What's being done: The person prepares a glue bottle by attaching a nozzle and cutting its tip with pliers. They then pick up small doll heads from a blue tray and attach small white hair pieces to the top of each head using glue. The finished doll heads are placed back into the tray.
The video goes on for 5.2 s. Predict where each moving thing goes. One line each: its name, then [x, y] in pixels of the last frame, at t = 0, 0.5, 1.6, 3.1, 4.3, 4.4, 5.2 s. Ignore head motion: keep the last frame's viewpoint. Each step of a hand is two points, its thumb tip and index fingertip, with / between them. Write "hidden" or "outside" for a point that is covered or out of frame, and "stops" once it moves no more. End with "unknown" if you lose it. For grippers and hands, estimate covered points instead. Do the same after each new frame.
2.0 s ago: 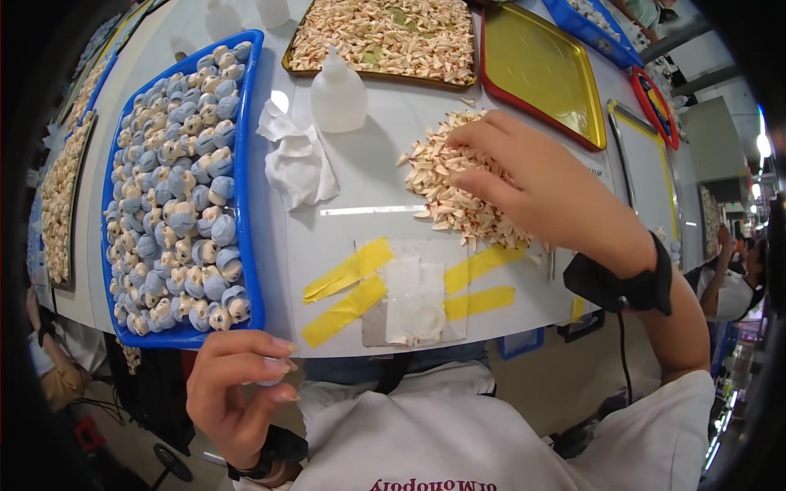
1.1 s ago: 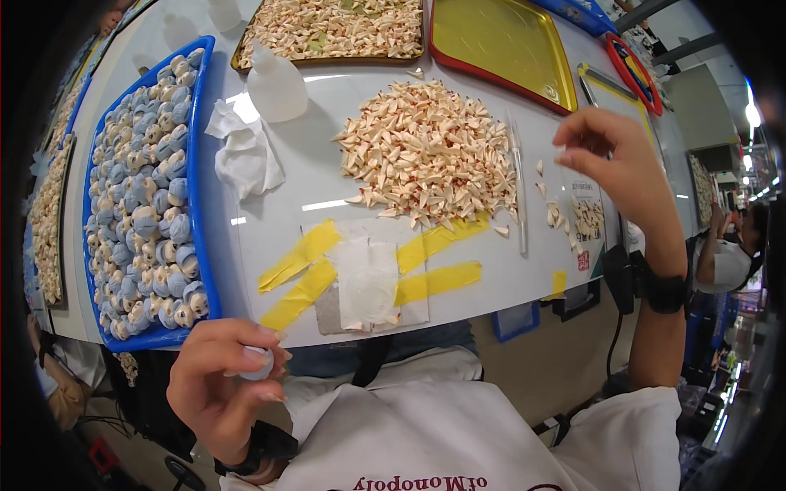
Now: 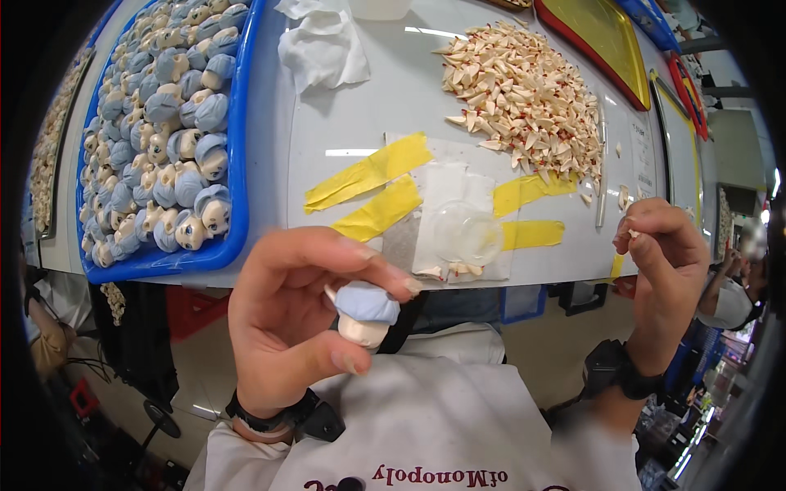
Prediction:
blue-haired doll head: [365, 313] [332, 307] [335, 295] [355, 321] [376, 305] [380, 310] [442, 332]
small cream pointed piece with red tip: [634, 233] [642, 179] hidden hidden hidden hidden hidden
small cream pointed piece with red tip: hidden hidden [595, 131] [700, 267] [501, 232] [498, 233] [490, 334]
left hand: [360, 373]/[339, 263] [324, 374]/[311, 265] [344, 348]/[308, 258] [373, 368]/[329, 298] [391, 368]/[356, 276] [400, 374]/[359, 278] [446, 393]/[412, 260]
right hand: [626, 244]/[637, 221] [646, 181]/[648, 174] [604, 136]/[608, 128] [701, 272]/[705, 269] [528, 236]/[531, 229] [526, 235]/[529, 231] [478, 357]/[519, 322]

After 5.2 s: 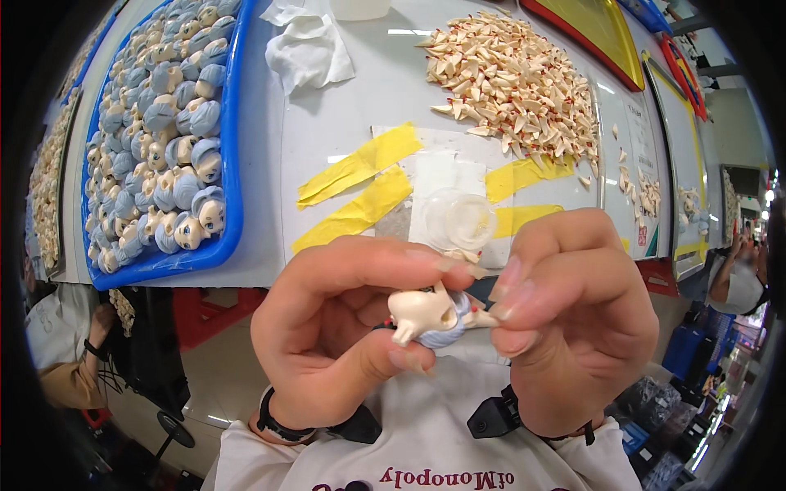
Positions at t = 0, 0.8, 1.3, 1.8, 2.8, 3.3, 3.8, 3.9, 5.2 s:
blue-haired doll head: [427, 315] [435, 341] [409, 348] [198, 322] [233, 374] [265, 393] [235, 377] [242, 387] hidden
crumpled white tissue: [308, 50] [308, 50] [308, 50] [308, 50] [250, 351] [302, 283] [305, 307] [312, 322] outside
small cream pointed piece with red tip: [480, 318] [458, 351] [439, 358] [211, 348] [251, 413] [293, 433] [263, 421] [271, 429] hidden
left hand: [429, 377]/[399, 246] [416, 337]/[432, 304] [416, 375]/[378, 326] [192, 369]/[181, 272] [243, 430]/[202, 302] [289, 436]/[234, 329] [261, 432]/[215, 328] [262, 436]/[206, 328] [351, 432]/[302, 290]
right hand: [468, 342]/[511, 304] [474, 335]/[485, 357] [464, 341]/[502, 329] [439, 24]/[415, 6] [330, 410]/[128, 417] [385, 389]/[316, 400] [369, 377]/[292, 374] [354, 383]/[262, 389] [382, 432]/[314, 420]

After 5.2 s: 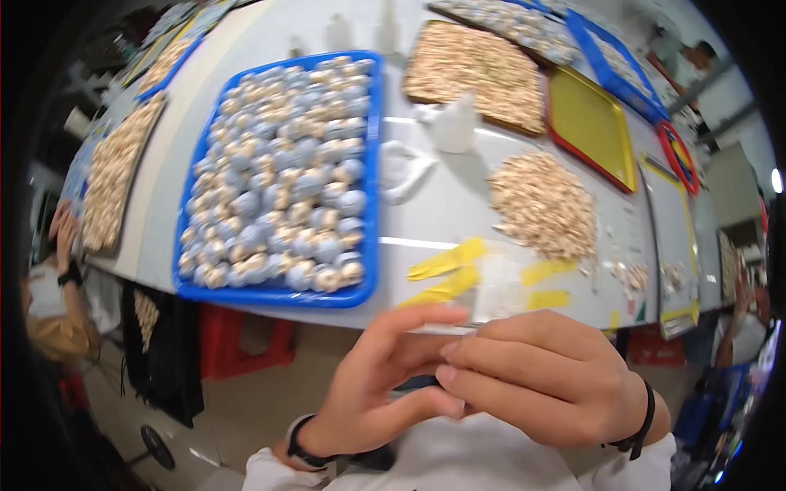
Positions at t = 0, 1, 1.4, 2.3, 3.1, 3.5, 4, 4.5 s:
blue-haired doll head: hidden [251, 222] [424, 321] [459, 329] [464, 328] [462, 330] [490, 349] [487, 357]
small cream pointed piece with red tip: hidden hidden [613, 250] [634, 227] [552, 285] [522, 296] [509, 358] [505, 358]
left hand: [454, 404]/[447, 317] [258, 224]/[243, 209] [448, 365]/[404, 322] [469, 358]/[449, 310] [487, 365]/[458, 310] [486, 367]/[460, 304] [500, 390]/[483, 330] [484, 364]/[482, 326]
right hand: [480, 391]/[464, 368] [619, 255]/[620, 244] [622, 255]/[624, 249] [637, 230]/[642, 225] [560, 291]/[566, 275] [538, 291]/[541, 280] [505, 357]/[526, 337] [565, 302]/[575, 282]

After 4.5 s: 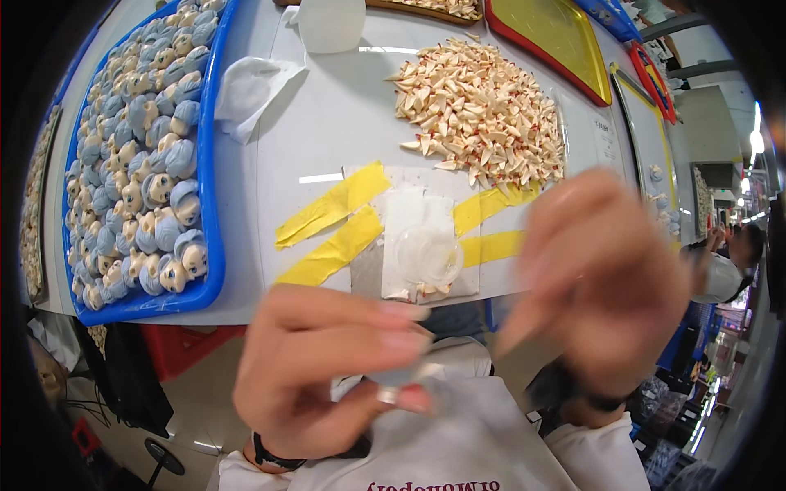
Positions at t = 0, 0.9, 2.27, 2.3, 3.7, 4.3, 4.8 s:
blue-haired doll head: [398, 372] [305, 332] [395, 353] [395, 352] [664, 226] hidden hidden
small cream pointed piece with red tip: hidden [559, 110] [449, 346] [442, 347] hidden hidden hidden
left hand: [401, 373]/[378, 330] [345, 368]/[295, 327] [418, 416]/[378, 302] [421, 419]/[381, 304] [163, 292]/[130, 232] [144, 220]/[150, 170] [93, 213]/[86, 198]
right hand: [529, 274]/[550, 244] [571, 115]/[570, 109] [469, 337]/[477, 329] [463, 340]/[470, 334] [659, 231]/[667, 209] [621, 201]/[625, 195] [638, 187]/[634, 175]

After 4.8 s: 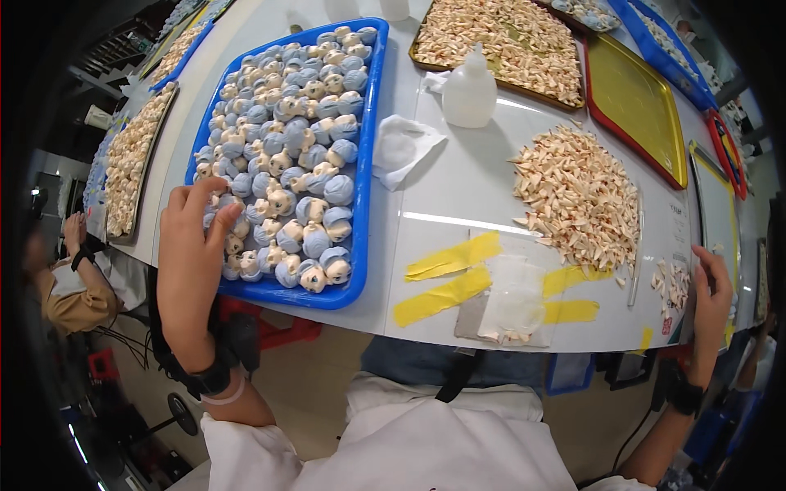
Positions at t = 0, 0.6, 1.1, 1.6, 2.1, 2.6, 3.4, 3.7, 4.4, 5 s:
blue-haired doll head: [225, 206] [265, 300] [438, 355] [467, 375] [504, 384] [510, 400] [423, 349] [410, 337] [437, 360] [459, 348]
small cream pointed piece with red tip: hidden [646, 283] [531, 311] [575, 372] [577, 410] [523, 411] [431, 364] [416, 352] [423, 373] hidden
small cream pointed piece with red tip: hidden hidden hidden hidden hidden hidden hidden [597, 208] [592, 303] [541, 310]
left hand: [227, 201]/[219, 186] [240, 316]/[263, 262] [447, 390]/[426, 326] [480, 427]/[459, 348] [503, 433]/[502, 367] [513, 432]/[513, 376] [455, 409]/[411, 321] [433, 380]/[399, 313] [458, 419]/[425, 339] [455, 413]/[439, 341]
right hand: [700, 267]/[698, 255] [654, 290]/[664, 270] [555, 309]/[554, 296] [567, 383]/[602, 355] [573, 420]/[601, 390] [517, 416]/[548, 402] [599, 231]/[594, 214] [614, 210]/[609, 201] [598, 315]/[607, 300] [564, 319]/[561, 312]

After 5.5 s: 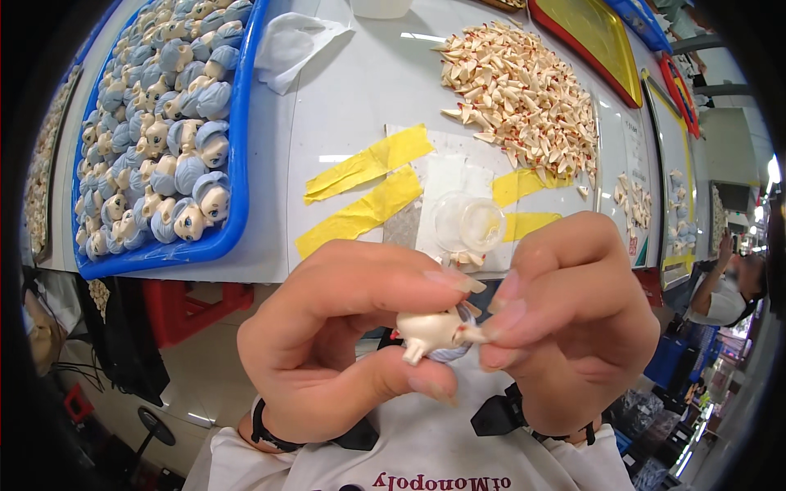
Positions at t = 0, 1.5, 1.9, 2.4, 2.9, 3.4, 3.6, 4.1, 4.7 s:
blue-haired doll head: hidden hidden hidden [110, 90] [76, 229] [351, 312] [352, 310] [367, 289] [369, 289]
small cream pointed piece with red tip: hidden hidden hidden hidden hidden [659, 214] [645, 210] [587, 221] [606, 255]
left hand: [458, 421]/[418, 280] [119, 152]/[110, 129] [109, 205]/[99, 176] [118, 98]/[117, 84] [87, 269]/[69, 219] [380, 375]/[351, 270] [369, 357]/[354, 273] [386, 328]/[370, 260] [390, 335]/[370, 251]
right hand: [465, 344]/[506, 329] [638, 198]/[641, 185] [642, 193]/[647, 187] [643, 184]/[645, 178] [674, 199]/[675, 187] [657, 221]/[665, 205] [643, 215]/[650, 203] [583, 227]/[611, 207] [606, 259]/[615, 241]

